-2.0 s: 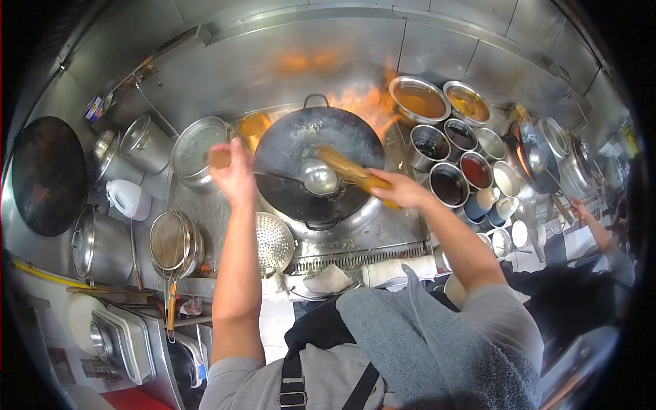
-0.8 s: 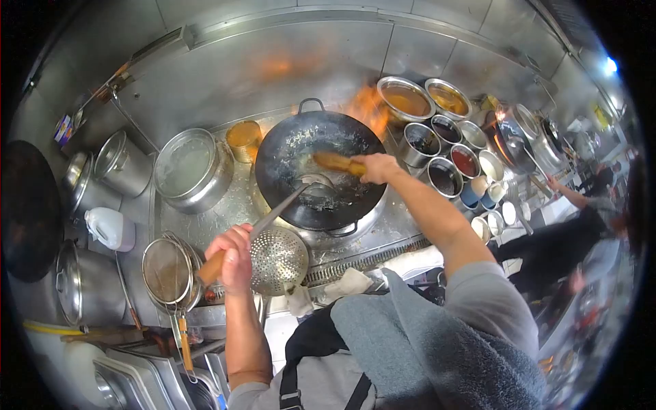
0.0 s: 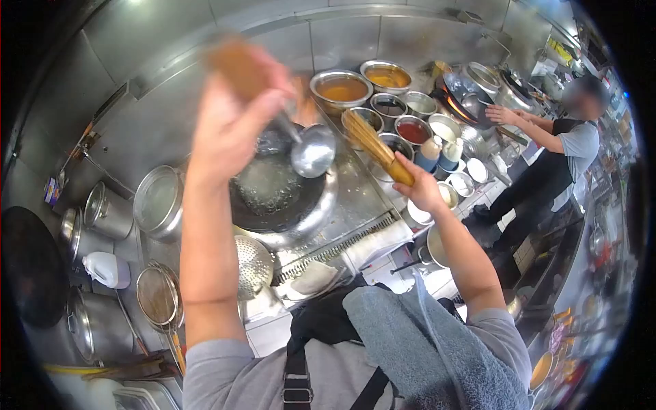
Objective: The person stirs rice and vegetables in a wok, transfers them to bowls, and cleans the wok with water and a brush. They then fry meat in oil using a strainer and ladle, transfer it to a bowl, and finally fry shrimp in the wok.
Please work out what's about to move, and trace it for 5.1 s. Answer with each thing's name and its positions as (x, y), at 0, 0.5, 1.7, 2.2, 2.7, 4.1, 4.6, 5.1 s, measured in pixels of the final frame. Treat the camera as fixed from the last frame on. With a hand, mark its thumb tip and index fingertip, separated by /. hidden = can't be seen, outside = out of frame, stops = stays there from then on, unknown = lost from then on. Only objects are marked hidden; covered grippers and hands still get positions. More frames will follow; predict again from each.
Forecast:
long steel ladle: (293, 135) (388, 220) (352, 209) stops
bamboo wok brush: (379, 149) (411, 200) (273, 211) (268, 196) (264, 193) (267, 209) (262, 195) (242, 174)
white cloth: (262, 304) (262, 304) (233, 307) (256, 236) (231, 232) stops
left hand: (279, 79)/(274, 63) (414, 273)/(419, 272) (225, 303)/(233, 296) (259, 229)/(258, 230) (241, 229)/(226, 232) (239, 226)/(225, 234) stops
right hand: (396, 184)/(398, 150) (432, 228)/(429, 200) (284, 203)/(279, 198) (282, 193)/(279, 185) (275, 193)/(275, 184) (281, 205)/(278, 198) (276, 195)/(274, 187) (260, 177)/(259, 164)

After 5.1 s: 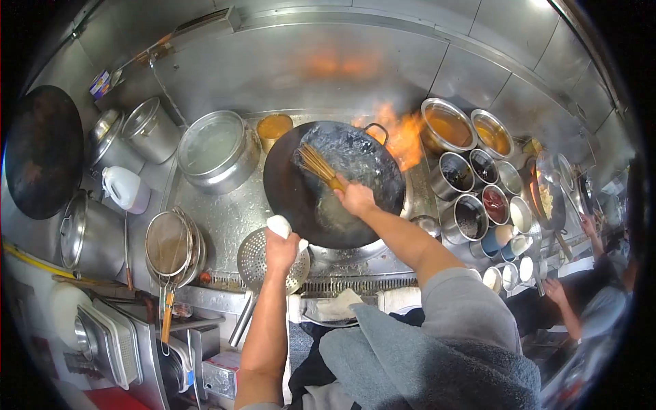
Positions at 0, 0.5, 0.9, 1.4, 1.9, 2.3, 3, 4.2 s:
black wok: (334, 184) (334, 183) (335, 184) (334, 182) (335, 183) (332, 188) (343, 194) (340, 188)
bamboo wok brush: (323, 170) (354, 226) (332, 201) (323, 171) (374, 162) (362, 214) (449, 247) (489, 118)
white cloth: (283, 229) (288, 230) (292, 236) (291, 234) (292, 235) (285, 235) (275, 236) (321, 251)
left hand: (293, 233)/(278, 223) (298, 233)/(279, 227) (303, 238)/(284, 231) (303, 237)/(289, 229) (304, 238)/(293, 228) (295, 236)/(291, 229) (287, 245)/(272, 230) (331, 247)/(327, 247)
right hand: (341, 184)/(345, 168) (373, 226)/(374, 217) (346, 210)/(348, 200) (332, 188)/(338, 173) (375, 167)/(378, 160) (379, 220)/(380, 209) (462, 258)/(461, 249) (486, 135)/(491, 122)

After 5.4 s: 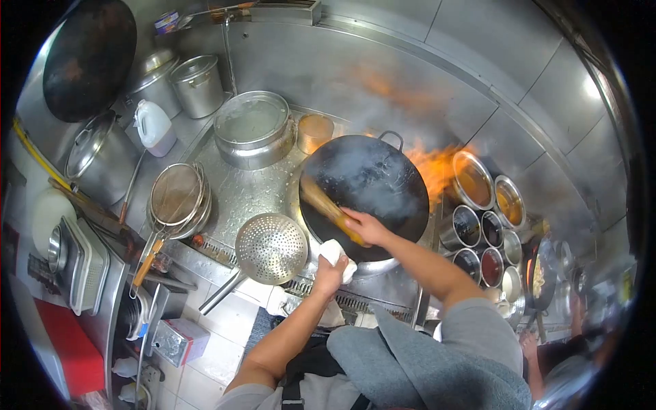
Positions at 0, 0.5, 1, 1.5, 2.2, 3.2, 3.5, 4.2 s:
bamboo wok brush: (334, 212) (374, 178) (427, 153) (394, 232) (418, 175) (383, 175) (398, 206) (394, 307)
white cloth: (336, 256) (336, 256) (336, 258) (337, 257) (337, 258) (337, 258) (334, 260) (266, 292)
left hand: (344, 253)/(335, 246) (342, 253)/(335, 250) (344, 255)/(336, 250) (345, 255)/(337, 249) (345, 255)/(337, 250) (346, 258)/(334, 251) (340, 259)/(334, 252) (266, 299)/(258, 283)
right hand: (345, 220)/(342, 204) (376, 190)/(384, 186) (436, 162)/(442, 155) (410, 232)/(407, 225) (434, 187)/(443, 185) (388, 188)/(396, 191) (407, 216)/(413, 211) (395, 323)/(402, 316)

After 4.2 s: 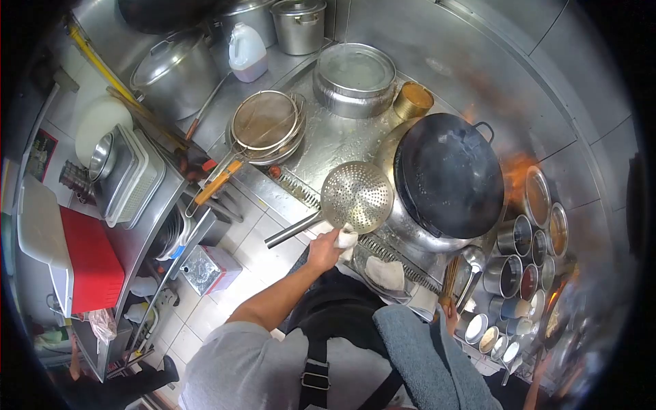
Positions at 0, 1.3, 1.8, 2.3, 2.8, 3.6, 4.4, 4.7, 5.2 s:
fine mesh strainer with metal handle: (264, 120) (254, 125) outside outside (326, 53) (489, 97) (459, 183) stops
wire skimmer with wooden handle: (269, 130) (269, 130) (269, 130) (267, 124) (241, 97) (335, 114) (454, 179) (449, 182) (449, 182)
left hand: (343, 246)/(339, 228) (210, 210)/(212, 204) (216, 182)/(228, 190) (247, 200)/(252, 196) (214, 191)/(211, 176) (267, 195)/(273, 183) (448, 230)/(447, 235) (431, 249)/(427, 248) (344, 255)/(340, 232)
right hand: (443, 303)/(448, 298) (283, 270)/(280, 257) (281, 118)/(286, 102) outside (342, 166)/(337, 139) (390, 247)/(427, 228) (475, 287)/(446, 274) (395, 329)/(404, 317) (393, 315)/(394, 315)

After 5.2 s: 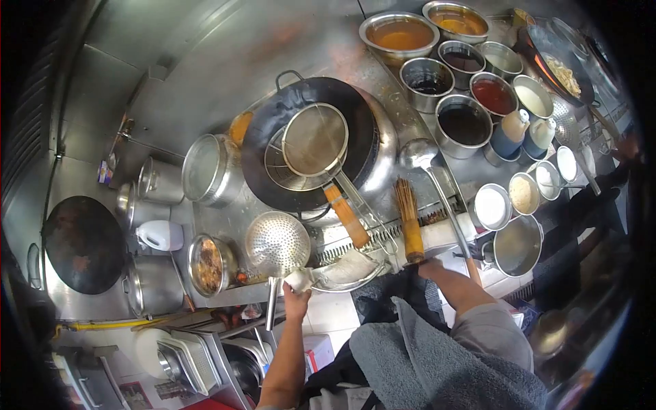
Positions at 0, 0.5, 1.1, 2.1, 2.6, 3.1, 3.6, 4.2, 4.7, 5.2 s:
long steel ladle: (445, 203) (445, 203) (447, 208) (239, 238) (237, 252) (239, 253) (256, 230) (271, 223) (272, 217) (269, 212)
white cloth: (298, 280) (283, 285) (236, 323) (209, 296) (193, 292) (172, 271) (154, 222) (160, 199) (162, 187) (158, 176)
steel bowl: (210, 264) (210, 264) (210, 264) (206, 267) (200, 264) (197, 239) (203, 191) (212, 181) (214, 175) (212, 171)
fried meat pieces: (208, 264) (208, 264) (208, 264) (207, 268) (201, 264) (197, 241) (206, 186) (219, 175) (223, 168) (224, 164)
left hand: (308, 288)/(290, 277) (290, 284)/(278, 272) (235, 317)/(239, 311) (207, 290)/(210, 294) (195, 289)/(192, 287) (176, 267)/(173, 261) (159, 217)/(158, 211) (165, 194)/(163, 188) (167, 184)/(165, 179) (163, 173)/(160, 166)
right hand: (420, 271)/(424, 269) (405, 291)/(408, 285) (456, 288)/(460, 280) (247, 262)/(244, 252) (241, 280)/(240, 271) (240, 293)/(242, 284) (253, 285)/(259, 274) (270, 274)/(277, 266) (272, 264)/(278, 257) (273, 256)/(277, 251)

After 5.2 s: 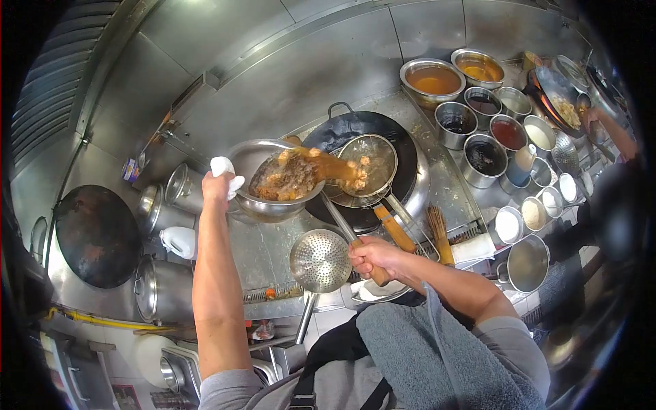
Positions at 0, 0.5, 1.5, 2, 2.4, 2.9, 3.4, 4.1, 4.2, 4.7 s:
long steel ladle: (338, 218) (340, 219) (329, 273) (407, 214) (369, 183) (401, 193) (414, 184) (401, 191) (387, 187) (407, 187)
white cloth: (226, 173) (227, 163) (250, 144) (273, 133) (310, 121) (361, 115) (345, 114) (225, 290) (235, 300) (265, 308)
steel bowl: (273, 180) (274, 176) (286, 165) (303, 158) (321, 157) (341, 149) (328, 131) (241, 262) (246, 273) (247, 273)
fried meat pieces: (288, 175) (290, 176) (301, 172) (306, 171) (329, 171) (348, 172) (357, 173) stops
left hand: (231, 171)/(225, 165) (231, 164)/(224, 156) (254, 148)/(244, 140) (274, 138)/(266, 126) (308, 129)/(300, 114) (353, 122)/(356, 109) (339, 122)/(346, 108) (227, 284)/(223, 284) (236, 292)/(233, 293) (261, 303)/(262, 303)
right hand: (349, 252)/(351, 249) (350, 250)/(352, 248) (405, 299)/(396, 283) (475, 292)/(470, 266) (393, 237)/(391, 210) (424, 245)/(422, 228) (452, 244)/(450, 215) (456, 252)/(449, 215) (438, 240)/(429, 205) (460, 261)/(455, 224)

